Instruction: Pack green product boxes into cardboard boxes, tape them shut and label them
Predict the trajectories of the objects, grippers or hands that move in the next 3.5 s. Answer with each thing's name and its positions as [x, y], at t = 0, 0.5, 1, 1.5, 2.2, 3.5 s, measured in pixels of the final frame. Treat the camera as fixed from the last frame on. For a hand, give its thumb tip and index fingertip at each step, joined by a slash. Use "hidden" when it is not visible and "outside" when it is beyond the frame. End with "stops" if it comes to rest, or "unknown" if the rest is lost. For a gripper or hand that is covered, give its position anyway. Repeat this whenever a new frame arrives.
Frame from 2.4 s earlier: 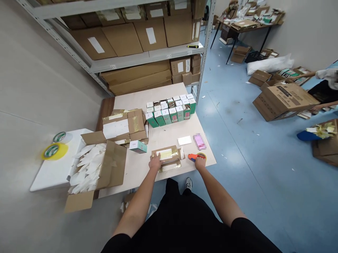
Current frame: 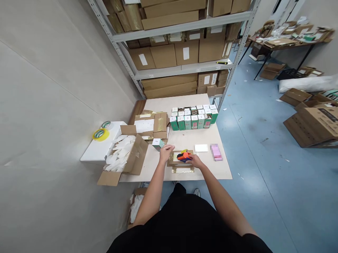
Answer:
orange and blue tape dispenser: [185, 156] [181, 156] [176, 155] [176, 154] [182, 155] [203, 159]
left hand: [174, 147]/[174, 147] [167, 153]/[167, 153] [166, 155]/[166, 156] unknown
right hand: [185, 161]/[185, 158] [183, 155]/[183, 152] [177, 154]/[179, 152] [177, 153]/[179, 152] [184, 154]/[188, 153] [203, 158]/[205, 158]

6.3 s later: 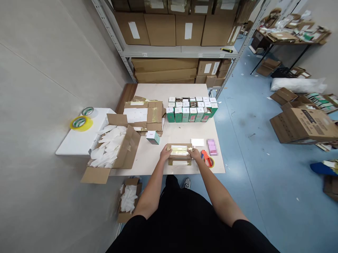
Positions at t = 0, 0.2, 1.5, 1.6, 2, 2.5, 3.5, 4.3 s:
small brown cardboard box: [180, 153] [180, 147] [178, 144] [178, 144] [178, 145] [179, 148] [180, 148] [175, 151]
right hand: [188, 150]/[189, 150] [190, 147]/[192, 144] [189, 155]/[194, 148] [190, 154]/[195, 147] [184, 148]/[188, 141] [186, 149]/[189, 139] [188, 143]/[188, 139] [177, 147]/[179, 138]

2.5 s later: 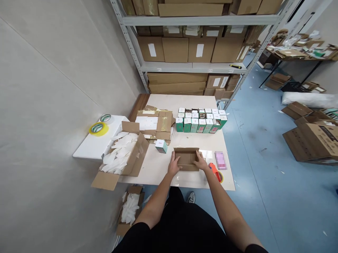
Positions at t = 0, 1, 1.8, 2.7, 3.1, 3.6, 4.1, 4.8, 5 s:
small brown cardboard box: [186, 159] [188, 159] [183, 161] [153, 179] [154, 177] [164, 171] [179, 163] [182, 158] [182, 159]
thin white padding sheet: hidden hidden hidden hidden [117, 160] [134, 153] [178, 153] [180, 157] [176, 158]
left hand: [183, 168]/[180, 158] [184, 166]/[181, 164] [178, 174]/[176, 173] [144, 192]/[143, 191] [145, 192]/[144, 190] [156, 181]/[155, 179] [173, 171]/[171, 170] [174, 166]/[175, 162] [165, 159]/[168, 157]
right hand: [194, 160]/[198, 150] [196, 154]/[196, 149] [186, 157]/[187, 149] [118, 172]/[115, 169] [116, 164]/[116, 165] [141, 151]/[140, 150] [189, 153]/[188, 152] [186, 157]/[187, 151] [175, 151]/[176, 146]

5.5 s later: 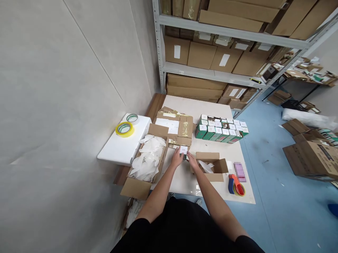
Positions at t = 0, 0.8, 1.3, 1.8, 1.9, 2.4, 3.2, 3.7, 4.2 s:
small brown cardboard box: [209, 167] [209, 167] [209, 167] [209, 167] [209, 167] [209, 167] [182, 173] [186, 168] [191, 165]
green and white product box: [184, 152] [183, 150] [202, 156] [200, 163] [200, 163] [200, 165] [187, 163] stops
thin white padding sheet: hidden hidden hidden hidden hidden hidden [158, 153] [157, 148] [170, 144]
left hand: [182, 154]/[181, 147] [176, 149]/[173, 145] [196, 157]/[199, 159] [204, 166]/[202, 160] [205, 170]/[203, 163] [206, 177]/[205, 178] [179, 181]/[180, 182] [181, 179]/[181, 180] [187, 175]/[187, 177]
right hand: [187, 153]/[185, 151] [192, 155]/[191, 152] [220, 161]/[217, 156] unknown

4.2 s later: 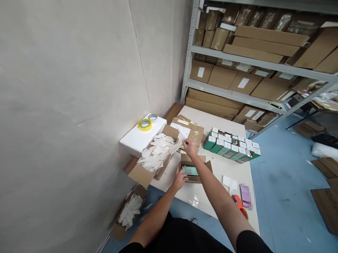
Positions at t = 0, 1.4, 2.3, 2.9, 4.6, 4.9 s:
small brown cardboard box: [193, 170] [207, 181] [206, 178] stops
thin white padding sheet: [178, 142] [206, 177] [207, 176] [207, 176] hidden hidden
left hand: [187, 179]/[187, 180] [192, 183]/[192, 175] [191, 188]/[198, 176] [194, 177]/[197, 169] [196, 188]/[198, 172] [197, 187]/[197, 172]
right hand: [183, 141]/[182, 142] [206, 186]/[205, 184] [214, 188]/[219, 181] [215, 185]/[219, 184] unknown

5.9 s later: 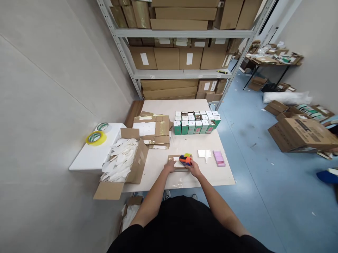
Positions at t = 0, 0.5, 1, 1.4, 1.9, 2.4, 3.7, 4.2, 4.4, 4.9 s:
orange and blue tape dispenser: [186, 160] [183, 161] [183, 164] [183, 164] [183, 163] [185, 162] [180, 161] stops
left hand: [176, 169]/[177, 161] [180, 156]/[182, 154] [182, 160]/[182, 160] [183, 157]/[183, 159] [181, 158]/[183, 157] [180, 156]/[182, 156] [164, 164]/[165, 164] [167, 164]/[168, 164] [171, 164]/[170, 164] [166, 162]/[168, 163]
right hand: [186, 166]/[186, 163] [185, 167]/[186, 165] [186, 169]/[186, 167] [187, 170]/[187, 168] [188, 169]/[185, 164] [186, 164]/[186, 159] [179, 161]/[186, 162] stops

